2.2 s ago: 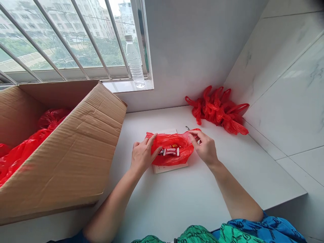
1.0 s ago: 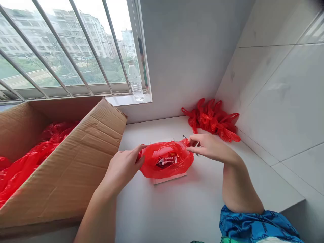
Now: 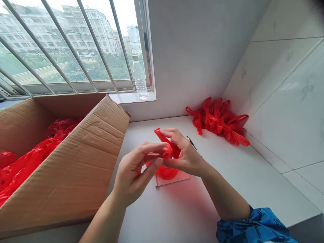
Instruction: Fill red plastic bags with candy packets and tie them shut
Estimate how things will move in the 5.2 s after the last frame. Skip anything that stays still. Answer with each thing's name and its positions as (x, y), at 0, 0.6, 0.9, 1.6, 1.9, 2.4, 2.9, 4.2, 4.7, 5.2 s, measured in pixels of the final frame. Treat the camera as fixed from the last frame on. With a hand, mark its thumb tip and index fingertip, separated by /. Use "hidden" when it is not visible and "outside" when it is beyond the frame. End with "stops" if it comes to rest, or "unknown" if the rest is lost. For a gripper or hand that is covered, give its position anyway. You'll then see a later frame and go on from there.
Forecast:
red plastic bag with candy: (166, 165) (173, 162) (171, 165) (170, 168) (169, 161) (168, 165) (168, 166) (163, 170) (170, 169) (171, 169)
open cardboard box: (61, 161) (61, 161) (61, 161) (61, 161) (61, 161) (61, 161) (61, 161) (61, 161) (19, 194) outside
left hand: (157, 157)/(163, 146) (169, 149)/(170, 155) (163, 143)/(166, 152) (169, 150)/(169, 149) (153, 141)/(152, 140) (152, 151)/(153, 146) (168, 161)/(168, 150) (150, 235)/(158, 204) outside unknown
right hand: (161, 159)/(157, 136) (176, 137)/(170, 134) (177, 146)/(174, 152) (176, 153)/(170, 155) (195, 156)/(185, 154) (197, 164)/(188, 142) (169, 171)/(168, 147) (172, 175)/(168, 162) (180, 168)/(179, 164) (178, 167)/(180, 164)

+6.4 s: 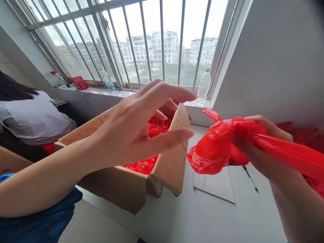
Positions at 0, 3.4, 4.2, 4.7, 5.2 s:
right hand: (229, 136)/(236, 129) (244, 156)/(240, 154) (231, 166)/(229, 166) (241, 168)/(240, 161) (251, 163)/(249, 166)

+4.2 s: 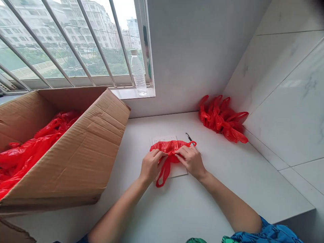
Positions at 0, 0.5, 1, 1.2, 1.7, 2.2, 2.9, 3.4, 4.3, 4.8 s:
red plastic bag with candy: (168, 150) (165, 153) (168, 153) (166, 153) (169, 157) (168, 160) (166, 159) (167, 160) (167, 165) (165, 161)
colorful patterned candy packet: hidden hidden hidden hidden hidden hidden hidden hidden (170, 157) (176, 152)
left hand: (165, 156)/(165, 157) (149, 154)/(148, 147) (148, 148)/(149, 150) (139, 148)/(140, 143) (170, 168)/(168, 172) (155, 166)/(159, 149) (156, 155)/(155, 147) (160, 153)/(161, 151) (160, 155)/(163, 158) (154, 156)/(154, 149)
right hand: (177, 153)/(176, 154) (184, 153)/(182, 146) (189, 144)/(189, 147) (193, 143)/(194, 141) (175, 164)/(175, 162) (178, 163)/(178, 146) (175, 162)/(176, 144) (175, 159)/(174, 150) (173, 157)/(173, 160) (180, 156)/(178, 152)

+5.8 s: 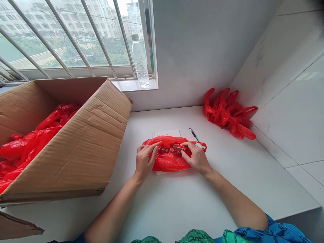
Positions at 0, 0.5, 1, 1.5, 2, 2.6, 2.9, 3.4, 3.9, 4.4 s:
red plastic bag with candy: (169, 158) (169, 159) (170, 160) (172, 163) stops
colorful patterned candy packet: (179, 147) (179, 147) (180, 146) (178, 156) hidden hidden hidden hidden hidden hidden
red and gold candy packet: hidden (162, 149) (165, 148) (170, 150) stops
left hand: (157, 148)/(161, 143) (162, 153)/(161, 149) (161, 152)/(163, 150) (165, 159)/(169, 162) (167, 157)/(166, 149) stops
right hand: (183, 151)/(181, 148) (182, 151)/(181, 148) (183, 151)/(182, 147) (178, 150)/(174, 153) (177, 153)/(178, 149) (178, 151)/(177, 150) stops

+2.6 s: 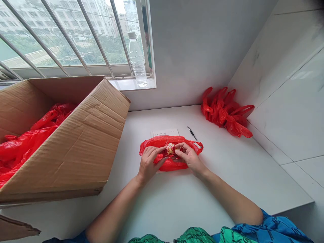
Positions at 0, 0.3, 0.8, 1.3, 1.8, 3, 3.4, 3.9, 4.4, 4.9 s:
left hand: (166, 156)/(167, 148) (166, 157)/(166, 149) (166, 156)/(166, 149) (165, 156)/(166, 149) (165, 156)/(166, 150) (166, 158)/(167, 146) (166, 157)/(164, 150) (167, 159)/(169, 150) (165, 156)/(167, 152) (165, 155)/(165, 157)

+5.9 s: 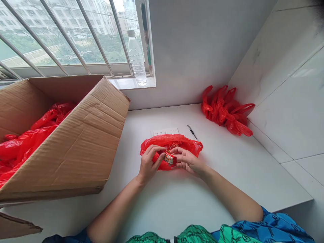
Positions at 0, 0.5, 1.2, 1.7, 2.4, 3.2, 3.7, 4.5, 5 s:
colorful patterned candy packet: (170, 159) (173, 151) (174, 146) (168, 153) (171, 157) (172, 156) (171, 155) (168, 151) (168, 151)
left hand: (164, 154)/(165, 151) (168, 158)/(167, 158) (165, 155)/(167, 158) (162, 152)/(162, 147) (163, 154)/(158, 163) (163, 153)/(158, 163) (162, 153)/(157, 162) stops
right hand: (173, 157)/(171, 154) (172, 159)/(173, 143) (174, 153)/(172, 150) (174, 155)/(172, 152) (175, 151)/(173, 154) (178, 147)/(174, 155) (179, 147)/(175, 155) (177, 150)/(176, 155) (177, 150)/(178, 157)

